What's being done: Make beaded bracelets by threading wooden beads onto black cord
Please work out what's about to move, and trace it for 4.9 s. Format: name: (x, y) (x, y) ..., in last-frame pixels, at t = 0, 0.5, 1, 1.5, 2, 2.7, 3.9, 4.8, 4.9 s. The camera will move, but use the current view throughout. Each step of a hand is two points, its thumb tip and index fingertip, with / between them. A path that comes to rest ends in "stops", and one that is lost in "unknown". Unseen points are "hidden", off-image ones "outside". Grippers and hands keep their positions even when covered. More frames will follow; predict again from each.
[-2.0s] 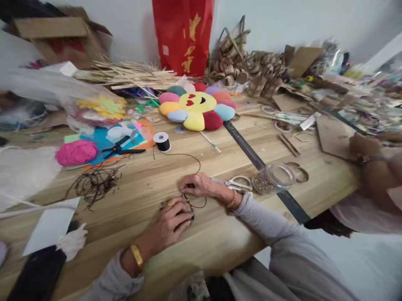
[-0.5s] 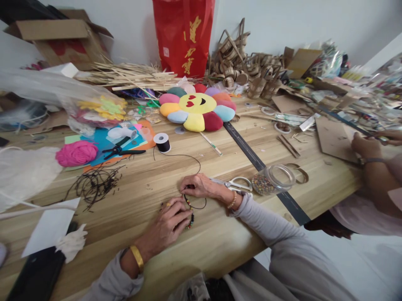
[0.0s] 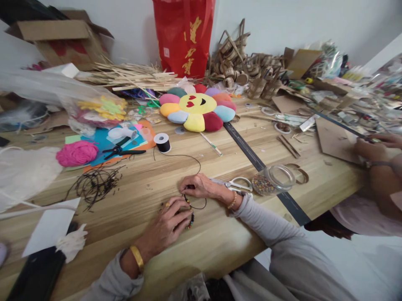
black cord strung with wooden beads: (190, 209) (190, 209) (187, 214) (184, 218) (179, 216) stops
left hand: (188, 219)/(195, 217) (188, 220)/(195, 217) (175, 200)/(179, 201) (179, 201)/(178, 208) (175, 200)/(174, 207) (176, 200)/(178, 205) (158, 196)/(162, 198) (168, 202)/(173, 203) (169, 203)/(174, 203)
right hand: (184, 192)/(183, 193) (184, 191)/(183, 194) (183, 191)/(182, 192) (174, 204)/(174, 203) (179, 185)/(183, 185) (170, 201)/(169, 204) (175, 195)/(176, 196) stops

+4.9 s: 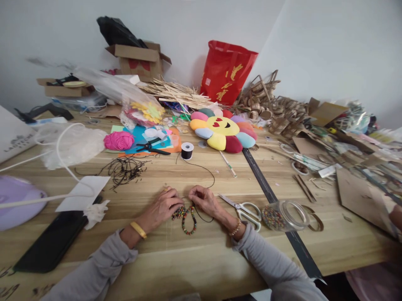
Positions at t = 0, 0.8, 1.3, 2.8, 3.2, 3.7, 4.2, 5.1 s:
left hand: (182, 204)/(185, 207) (180, 203)/(185, 206) (182, 203)/(183, 207) (184, 203)/(185, 207) (188, 204)/(187, 207) (182, 197)/(181, 198) stops

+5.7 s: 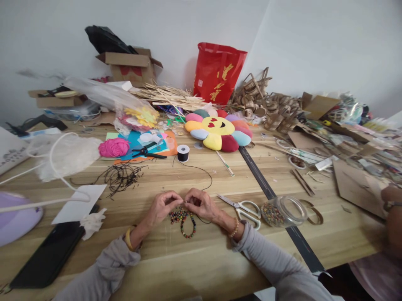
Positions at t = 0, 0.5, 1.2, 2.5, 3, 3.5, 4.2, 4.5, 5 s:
black cord strung with wooden beads: (188, 224) (190, 221) (190, 223) (194, 220) (193, 219) (192, 215) (191, 214) (188, 211) (189, 217)
left hand: (183, 201)/(181, 205) (179, 203)/(178, 207) (180, 196)/(175, 201) (179, 203)/(178, 202) (178, 216)/(180, 214) (171, 216)/(174, 208) (173, 208)/(171, 204) (169, 200)/(166, 202) (179, 203)/(177, 206)
right hand: (185, 206)/(187, 205) (191, 203)/(189, 201) (196, 202)/(193, 205) (207, 199)/(205, 203) (209, 201)/(207, 204) (210, 201)/(207, 204) (210, 199)/(208, 204) (208, 199)/(208, 203) (202, 203)/(197, 203)

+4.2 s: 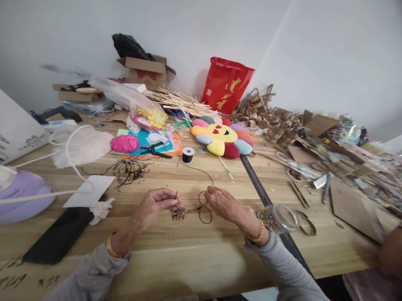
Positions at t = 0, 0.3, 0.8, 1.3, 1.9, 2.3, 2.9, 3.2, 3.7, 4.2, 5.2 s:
black cord strung with wooden beads: (193, 211) (191, 208) (193, 211) (193, 211) (190, 214) (189, 215) (191, 214) (192, 208) (193, 199) (196, 216) (189, 213)
left hand: (179, 202)/(176, 199) (175, 195)/(172, 197) (185, 198)/(182, 201) (198, 205)/(194, 208) (194, 209)/(188, 211) (192, 204)/(186, 207) (191, 204)/(187, 208) (184, 197)/(181, 199) (171, 186)/(169, 189) (185, 200)/(182, 204) (191, 207)/(186, 210)
right hand: (211, 200)/(208, 203) (209, 198)/(209, 202) (206, 200)/(201, 200) (198, 205)/(197, 204) (199, 205)/(192, 196) (193, 206)/(189, 207) (198, 205)/(195, 207) (207, 203)/(205, 207) (217, 198)/(214, 202) (204, 212)/(201, 213) (194, 206)/(187, 198)

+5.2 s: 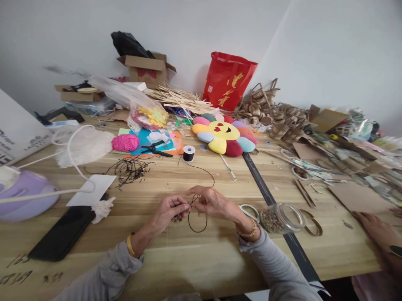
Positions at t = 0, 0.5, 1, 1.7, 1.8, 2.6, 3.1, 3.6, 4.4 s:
black cord strung with wooden beads: (189, 212) (186, 213) (190, 216) (189, 216) (187, 221) (188, 222) stops
left hand: (191, 206)/(186, 209) (190, 204)/(186, 208) (187, 200)/(183, 202) (190, 206)/(186, 209) (192, 209)/(188, 212) (195, 210)/(190, 214) (192, 207)/(190, 212) (196, 213)/(192, 214) (196, 214)/(192, 217)
right hand: (195, 205)/(187, 197) (194, 206)/(191, 210) (203, 206)/(201, 210) (196, 212)/(193, 217) (192, 215)/(190, 219) (193, 207)/(194, 211) (196, 203)/(197, 206) (193, 210)/(193, 210) (189, 208)/(189, 208)

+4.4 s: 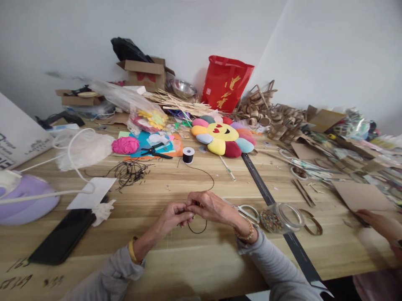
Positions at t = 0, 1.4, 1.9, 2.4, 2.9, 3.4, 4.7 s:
black cord strung with wooden beads: (190, 221) (190, 214) (195, 215) (196, 216) (197, 211) (195, 213) (196, 216)
left hand: (196, 215)/(192, 218) (192, 213)/(186, 213) (190, 212)/(192, 217) (191, 211)/(193, 215) (190, 207)/(189, 210) (195, 208)/(188, 212) (194, 209)/(189, 213)
right hand: (189, 209)/(189, 209) (193, 203)/(192, 203) (191, 210)/(191, 210) (194, 214)/(191, 214) (197, 206)/(195, 207) (198, 208)/(199, 210) (197, 210)/(194, 211)

